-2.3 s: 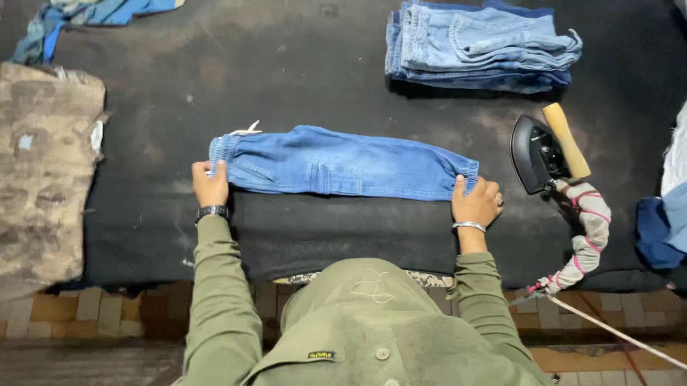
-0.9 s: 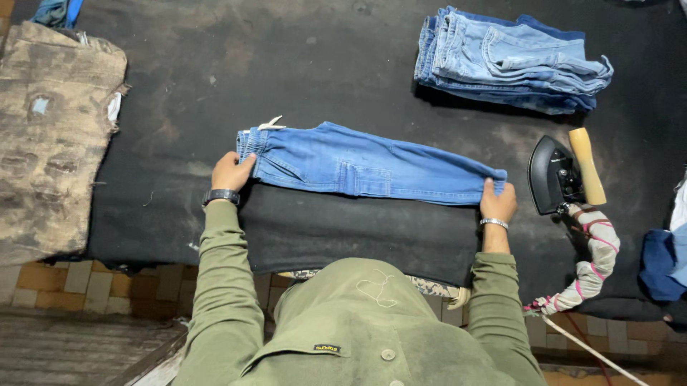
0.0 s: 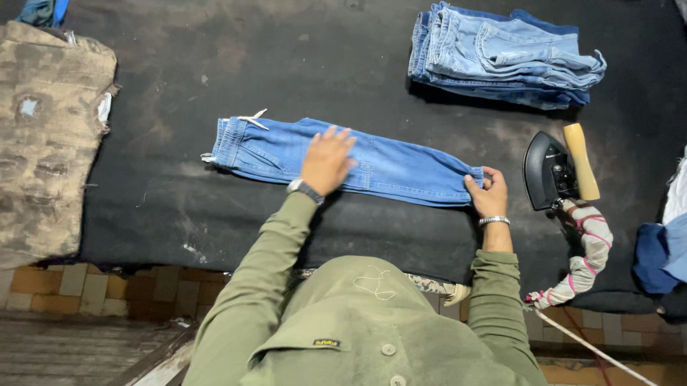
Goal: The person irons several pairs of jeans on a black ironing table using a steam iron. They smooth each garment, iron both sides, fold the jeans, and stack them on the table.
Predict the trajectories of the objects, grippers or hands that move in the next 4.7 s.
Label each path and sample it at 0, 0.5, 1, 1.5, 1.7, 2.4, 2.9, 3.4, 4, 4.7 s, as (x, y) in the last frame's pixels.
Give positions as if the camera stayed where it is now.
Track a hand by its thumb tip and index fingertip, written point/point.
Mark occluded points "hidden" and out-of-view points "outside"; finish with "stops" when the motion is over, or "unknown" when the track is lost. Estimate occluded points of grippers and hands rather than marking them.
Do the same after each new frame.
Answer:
blue jogger jeans with white drawstring: (352, 163) (348, 166) (299, 157) (288, 162) (282, 155) (284, 151) (289, 157) (290, 160) (283, 167) (290, 160)
left hand: (342, 166)/(344, 142) (378, 194)/(378, 148) (302, 162)/(298, 157) (252, 158)/(251, 152) (245, 158)/(246, 155) (254, 159)/(242, 157) (252, 156)/(231, 149) (256, 151)/(238, 146) (239, 156)/(218, 146) (293, 164)/(270, 138)
right hand: (471, 178)/(484, 169) (484, 170)/(486, 168) (352, 182)/(361, 156) (319, 197)/(329, 160) (325, 195)/(320, 169) (315, 180)/(332, 144) (310, 184)/(327, 144) (332, 155)/(340, 137) (333, 143)/(347, 144) (330, 179)/(334, 163)

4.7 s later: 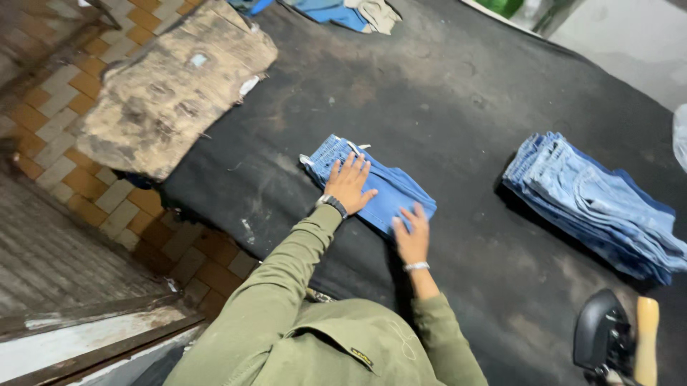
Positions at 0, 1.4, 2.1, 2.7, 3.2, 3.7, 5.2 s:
blue jogger jeans with white drawstring: (374, 188) (433, 228) (435, 223) (443, 226) (429, 234) (424, 233) (652, 193)
left hand: (375, 191)/(368, 162) (412, 227)/(416, 204) (373, 192)/(363, 181) (376, 191)/(363, 180) (369, 197)/(353, 187) (365, 196)/(346, 184) (578, 155)/(558, 133)
right hand: (398, 220)/(408, 208) (446, 269)/(458, 261) (456, 267)/(468, 256) (465, 268)/(479, 256) (462, 264)/(476, 248) (456, 264)/(468, 247) outside

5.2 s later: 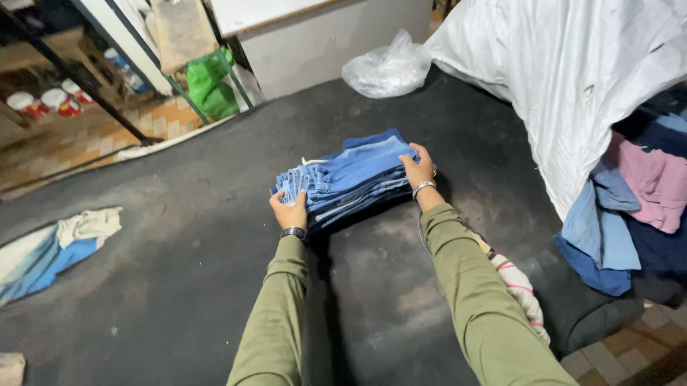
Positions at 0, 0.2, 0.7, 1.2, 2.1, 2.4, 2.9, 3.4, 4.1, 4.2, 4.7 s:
left hand: (303, 187)/(280, 187) (301, 191)/(282, 191) (302, 191)/(281, 188) (330, 356)/(323, 338) (332, 361)/(326, 348) (335, 363)/(329, 349) (337, 362)/(330, 349) (345, 359)/(338, 347) outside outside outside
right hand: (400, 152)/(412, 137) (401, 154)/(412, 142) (397, 159)/(406, 142) (372, 342)/(372, 321) outside unknown

